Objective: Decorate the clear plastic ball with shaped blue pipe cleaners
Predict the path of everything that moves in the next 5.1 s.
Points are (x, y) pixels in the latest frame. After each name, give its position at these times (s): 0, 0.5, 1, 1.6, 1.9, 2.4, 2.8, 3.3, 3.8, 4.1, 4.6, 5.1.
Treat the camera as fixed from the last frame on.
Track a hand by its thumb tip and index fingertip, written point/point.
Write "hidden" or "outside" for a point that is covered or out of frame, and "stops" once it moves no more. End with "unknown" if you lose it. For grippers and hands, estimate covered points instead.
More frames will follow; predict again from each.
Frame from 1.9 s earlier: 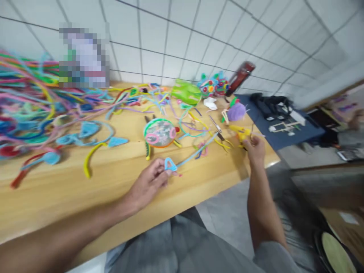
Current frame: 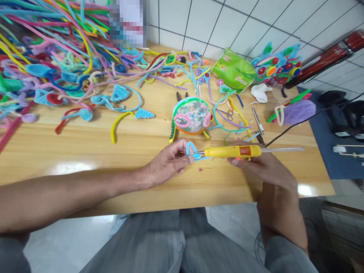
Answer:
yellow hot glue gun: (239, 152) (237, 152) (237, 151) (234, 152) (226, 153) (237, 152) (237, 151) (237, 150) (236, 150) (238, 150) (271, 160) (268, 170)
right hand: (228, 163)/(231, 162) (228, 162)/(231, 162) (229, 161)/(233, 160) (229, 160)/(232, 161) (229, 159)/(231, 162) (230, 160)/(231, 163) (230, 161)/(230, 161) (231, 160)/(232, 163) (230, 161)/(231, 162) (230, 160)/(232, 162) (245, 165)/(241, 163) (241, 172)/(237, 170)

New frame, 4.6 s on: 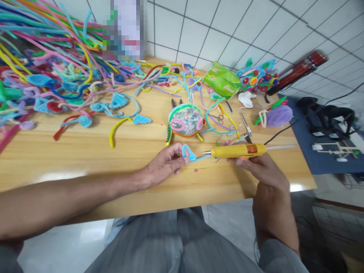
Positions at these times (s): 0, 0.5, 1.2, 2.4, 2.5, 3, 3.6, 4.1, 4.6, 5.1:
yellow hot glue gun: (245, 151) (241, 157) (231, 155) (287, 147) stops
right hand: (233, 162)/(231, 161) (231, 169)/(227, 168) (222, 164)/(224, 167) (287, 150)/(296, 152) (274, 151)/(282, 150) (210, 153)/(207, 156) (202, 150)/(200, 150) (202, 150)/(201, 152) (201, 151)/(196, 152) (199, 151)/(195, 155)

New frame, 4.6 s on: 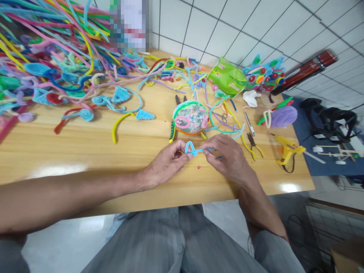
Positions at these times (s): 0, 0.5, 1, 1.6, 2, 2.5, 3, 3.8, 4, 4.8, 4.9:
light blue pipe cleaner with triangular end: (192, 150) (192, 150) (193, 151) (192, 151) (192, 150) (190, 150) (201, 154) (277, 163) hidden (300, 155) (302, 155)
left hand: (196, 155)/(187, 156) (195, 156)/(188, 157) (198, 155)/(189, 158) (198, 159)/(191, 160) (197, 155)/(190, 157) (196, 156)/(190, 157) (213, 159)/(200, 161) unknown
right hand: (205, 149)/(201, 151) (203, 150)/(199, 153) (203, 151)/(200, 154) (203, 151)/(200, 155) (202, 151)/(199, 156) (200, 153)/(197, 155) (226, 162)/(226, 163) unknown

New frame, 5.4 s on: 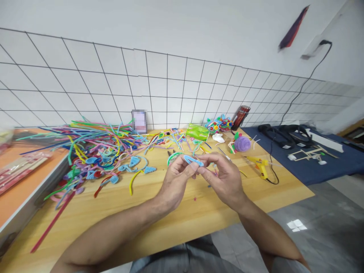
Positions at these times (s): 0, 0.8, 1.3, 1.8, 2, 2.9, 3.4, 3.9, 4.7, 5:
light blue pipe cleaner with triangular end: (193, 161) (196, 161) (193, 157) (185, 144) (184, 143) (179, 140) (182, 143) (185, 147) stops
left hand: (198, 162)/(197, 163) (201, 164)/(199, 159) (200, 158)/(194, 160) (183, 141)/(179, 147) (184, 140)/(180, 147) (183, 140)/(178, 147) (185, 144)/(182, 148) (188, 151)/(184, 153) (189, 152)/(185, 156) (189, 149)/(182, 154)
right hand: (199, 166)/(198, 159) (204, 161)/(200, 160) (199, 158)/(197, 152) (183, 148)/(185, 151) (181, 148)/(184, 151) (191, 148)/(190, 146) (184, 148)/(186, 147) (187, 150)/(189, 151) (190, 146)/(192, 151) (188, 148)/(185, 149)

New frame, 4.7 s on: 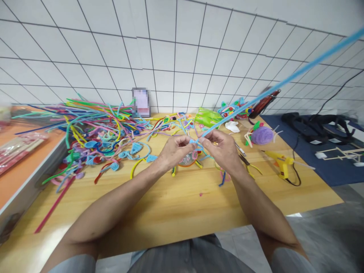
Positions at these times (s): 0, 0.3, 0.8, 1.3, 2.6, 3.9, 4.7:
light blue pipe cleaner with triangular end: (194, 141) (192, 140) (194, 137) (196, 140) (199, 146) stops
left hand: (200, 145)/(194, 149) (200, 141)/(190, 146) (197, 137)/(194, 138) (197, 135)/(194, 140) (204, 148)/(202, 151) (202, 150)/(197, 158) (204, 145)/(201, 149)
right hand: (201, 138)/(202, 143) (198, 140)/(194, 141) (198, 145)/(193, 140) (198, 146)/(192, 141) (202, 146)/(202, 146) (205, 148)/(203, 148) (203, 152)/(203, 147)

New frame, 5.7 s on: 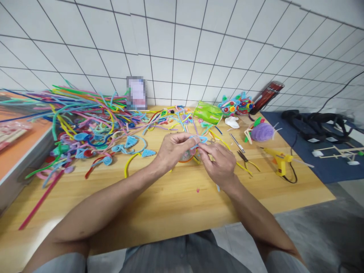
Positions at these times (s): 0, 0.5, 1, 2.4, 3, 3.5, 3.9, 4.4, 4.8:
light blue pipe cleaner with triangular end: (201, 141) (198, 145) (200, 145) (200, 141) (193, 146) (200, 142) (200, 146) (197, 145) (196, 140)
left hand: (202, 139)/(199, 145) (200, 140)/(197, 143) (208, 151)/(204, 149) (204, 142)/(198, 143) (201, 141)/(195, 145) (206, 145)/(200, 151) (204, 150)/(198, 155) (202, 149)/(193, 155) (204, 139)/(200, 143)
right hand: (201, 150)/(195, 146) (201, 149)/(195, 147) (203, 145)/(204, 146) (204, 149)/(198, 147) (202, 150)/(196, 150) (204, 143)/(208, 146) (205, 144)/(205, 148) (206, 144)/(204, 143) (202, 149)/(197, 146)

